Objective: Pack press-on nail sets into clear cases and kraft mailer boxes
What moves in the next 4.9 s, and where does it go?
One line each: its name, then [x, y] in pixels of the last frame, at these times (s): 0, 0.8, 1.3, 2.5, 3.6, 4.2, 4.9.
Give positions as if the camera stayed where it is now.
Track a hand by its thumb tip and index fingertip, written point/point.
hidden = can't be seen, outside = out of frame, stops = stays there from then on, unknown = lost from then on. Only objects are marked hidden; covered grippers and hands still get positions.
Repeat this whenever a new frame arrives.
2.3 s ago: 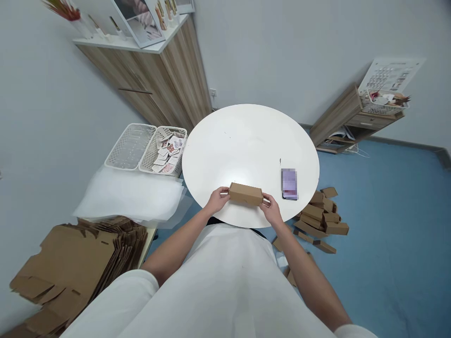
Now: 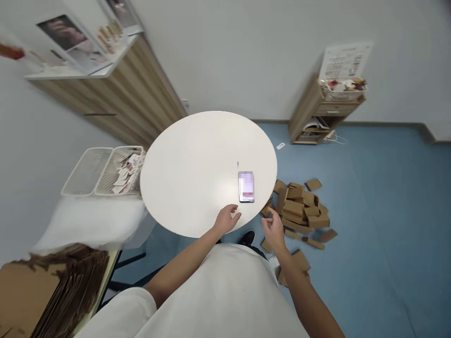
card of pink press-on nails: hidden hidden hidden [119, 184] [111, 186] [163, 205] [168, 201]
left hand: [240, 214]/[239, 208] [137, 236]/[140, 230] [125, 228]/[127, 225] [118, 184]/[120, 182] [108, 192]/[111, 191] [157, 206]/[158, 207] [159, 202]/[161, 207]
right hand: [265, 219]/[268, 209] [153, 224]/[155, 221] [143, 211]/[145, 210] [114, 187]/[119, 184] [111, 190]/[116, 187] [169, 202]/[171, 200] [175, 203]/[177, 202]

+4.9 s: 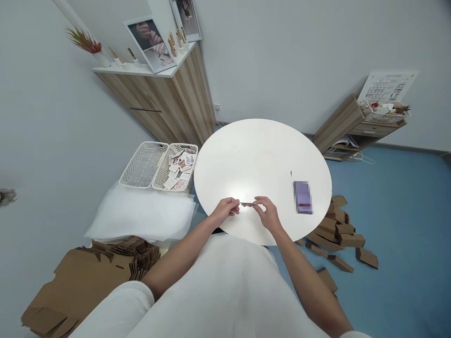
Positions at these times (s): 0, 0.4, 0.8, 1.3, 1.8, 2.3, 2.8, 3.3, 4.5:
card of pink press-on nails: [247, 203] [257, 204] [252, 203] [244, 203] [220, 194] [208, 190] [207, 187] [205, 179] [204, 179]
left hand: [241, 203]/[238, 208] [246, 208]/[246, 205] [244, 208]/[243, 209] [238, 213]/[235, 200] [215, 201]/[216, 189] [205, 197]/[205, 187] [203, 203]/[205, 191] [204, 196]/[203, 184] [204, 208]/[206, 197]
right hand: [256, 206]/[254, 206] [262, 205]/[264, 208] [256, 212]/[261, 198] [247, 214]/[251, 196] [226, 203]/[228, 187] [214, 197]/[215, 185] [210, 200]/[211, 191] [207, 193]/[208, 184] [222, 211]/[222, 200]

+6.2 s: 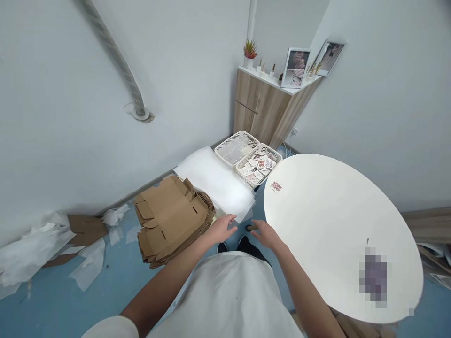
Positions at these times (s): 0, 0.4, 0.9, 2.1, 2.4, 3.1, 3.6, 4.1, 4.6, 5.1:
clear hinged plastic case: hidden hidden hidden [238, 155] [240, 149] [257, 205] [298, 237] [337, 249] [346, 252] [344, 254]
left hand: [236, 229]/[237, 219] [236, 215]/[236, 208] [239, 171]/[237, 165] [237, 164]/[237, 156] [238, 158]/[234, 149] [250, 205]/[247, 203] [293, 243]/[286, 239] [331, 257]/[329, 247] [343, 251]/[336, 250] [342, 249]/[337, 253]
right hand: [252, 233]/[249, 222] [246, 217]/[242, 210] [243, 165]/[241, 159] [240, 155]/[240, 153] [245, 148]/[244, 147] [267, 208]/[267, 201] [305, 248]/[305, 245] [342, 259]/[341, 258] [342, 266]/[341, 257] [358, 269]/[352, 266]

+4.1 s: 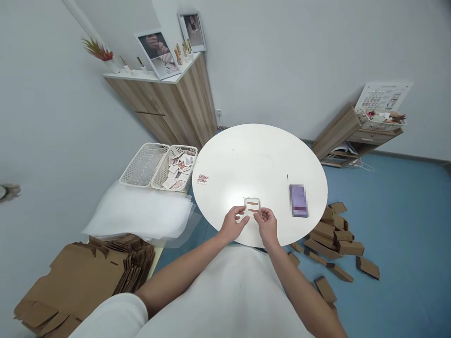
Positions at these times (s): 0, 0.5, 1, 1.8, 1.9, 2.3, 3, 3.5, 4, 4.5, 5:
clear hinged plastic case: [252, 207] [260, 205] [259, 207] [263, 212] [264, 212] [263, 213] [263, 213] [262, 209] [263, 207] [264, 205] [262, 203]
left hand: [248, 217]/[247, 208] [256, 205]/[257, 205] [255, 203]/[256, 208] [260, 227]/[260, 199] [260, 226]/[261, 200] [261, 225]/[262, 203] [261, 224]/[259, 200] [261, 219]/[258, 197] [262, 217]/[259, 196] [263, 216]/[260, 196] [258, 214]/[255, 200]
right hand: [256, 213]/[259, 211] [259, 218]/[257, 210] [270, 212]/[271, 210] [275, 216]/[275, 216] [274, 217]/[275, 216] [269, 227]/[273, 206] [267, 225]/[267, 207] [266, 221]/[266, 205] [267, 218]/[266, 202] [269, 214]/[269, 200] [271, 196]/[267, 195]

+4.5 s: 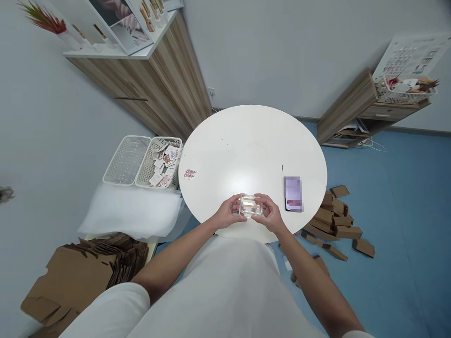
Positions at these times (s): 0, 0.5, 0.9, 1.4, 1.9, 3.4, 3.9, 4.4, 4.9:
clear hinged plastic case: [250, 206] [250, 202] [245, 198] [242, 200] [242, 199] [244, 189] stops
left hand: [247, 221]/[246, 196] [242, 216]/[241, 199] [239, 216]/[237, 204] [235, 214]/[235, 203] [235, 216]/[232, 205] [223, 207]/[223, 197] [182, 180]/[187, 171] [185, 179]/[189, 172] [187, 182]/[192, 171]
right hand: [253, 218]/[255, 201] [258, 197]/[254, 194] [255, 202]/[254, 194] [244, 215]/[246, 205] [246, 216]/[251, 205] [242, 207]/[248, 199] [203, 190]/[206, 180] [196, 182]/[199, 171] [196, 184]/[200, 170]

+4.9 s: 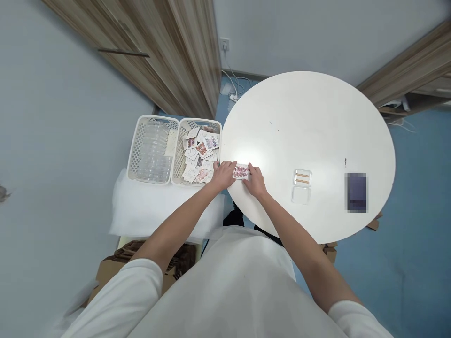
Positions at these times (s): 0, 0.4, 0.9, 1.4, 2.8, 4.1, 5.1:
card of pink press-on nails: [241, 172] [273, 190] [299, 198] [296, 195] [298, 192] [294, 234] [297, 241]
clear hinged plastic case: [302, 186] [302, 186] [302, 186] [299, 185] [301, 185] [298, 227] [298, 244]
left hand: [233, 178]/[238, 165] [266, 198]/[270, 180] [294, 207]/[297, 191] [290, 202]/[294, 187] [291, 199]/[288, 187] [289, 238]/[284, 226] [289, 241]/[287, 229]
right hand: [245, 180]/[248, 163] [278, 200]/[284, 181] [304, 207]/[306, 190] [302, 203]/[303, 188] [305, 201]/[307, 185] [316, 235]/[308, 219] [319, 248]/[312, 231]

